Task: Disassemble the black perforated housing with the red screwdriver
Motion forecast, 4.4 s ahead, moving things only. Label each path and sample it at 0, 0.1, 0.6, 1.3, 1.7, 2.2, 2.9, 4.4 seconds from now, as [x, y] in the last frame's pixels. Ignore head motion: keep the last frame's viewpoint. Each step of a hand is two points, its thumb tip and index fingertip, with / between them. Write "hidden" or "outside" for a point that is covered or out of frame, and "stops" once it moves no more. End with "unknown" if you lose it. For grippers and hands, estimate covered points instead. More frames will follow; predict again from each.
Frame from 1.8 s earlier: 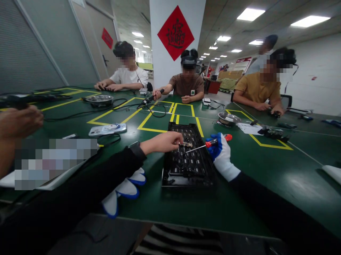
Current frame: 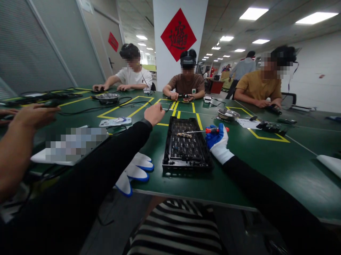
red-handled screwdriver: [209, 130] [210, 131] [206, 126] [204, 138] hidden hidden [200, 134] [200, 134]
small tan circuit board: [184, 135] [184, 135] [184, 135] [184, 135] [182, 134] [176, 149] [176, 156] [176, 158]
left hand: [161, 113]/[161, 113] [161, 110]/[162, 112] [169, 119]/[168, 124] [170, 124]/[168, 125] stops
right hand: [222, 125]/[214, 128] [222, 125]/[215, 128] [205, 130]/[207, 123] [207, 134]/[202, 130] [186, 131]/[186, 129] [184, 145]/[181, 143] [182, 152]/[181, 151] [182, 153]/[180, 153]

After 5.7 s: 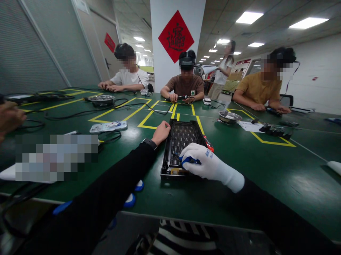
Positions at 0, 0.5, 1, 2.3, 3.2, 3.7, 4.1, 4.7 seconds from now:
right hand: [186, 165]/[184, 164] [186, 167]/[184, 167] [184, 170]/[182, 166] [190, 153]/[182, 146] [182, 158]/[183, 156] [190, 145]/[189, 145] [176, 139]/[175, 135] [184, 143]/[184, 144]

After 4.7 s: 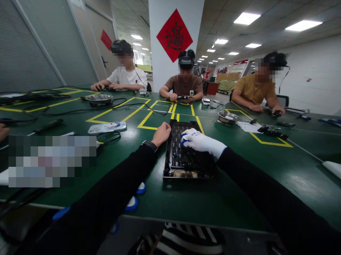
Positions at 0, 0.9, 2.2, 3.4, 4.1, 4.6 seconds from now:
right hand: [185, 144]/[185, 146] [189, 170]/[187, 167] [189, 171]/[186, 168] [187, 170]/[185, 169] [189, 169]/[185, 167] [190, 169]/[186, 169]

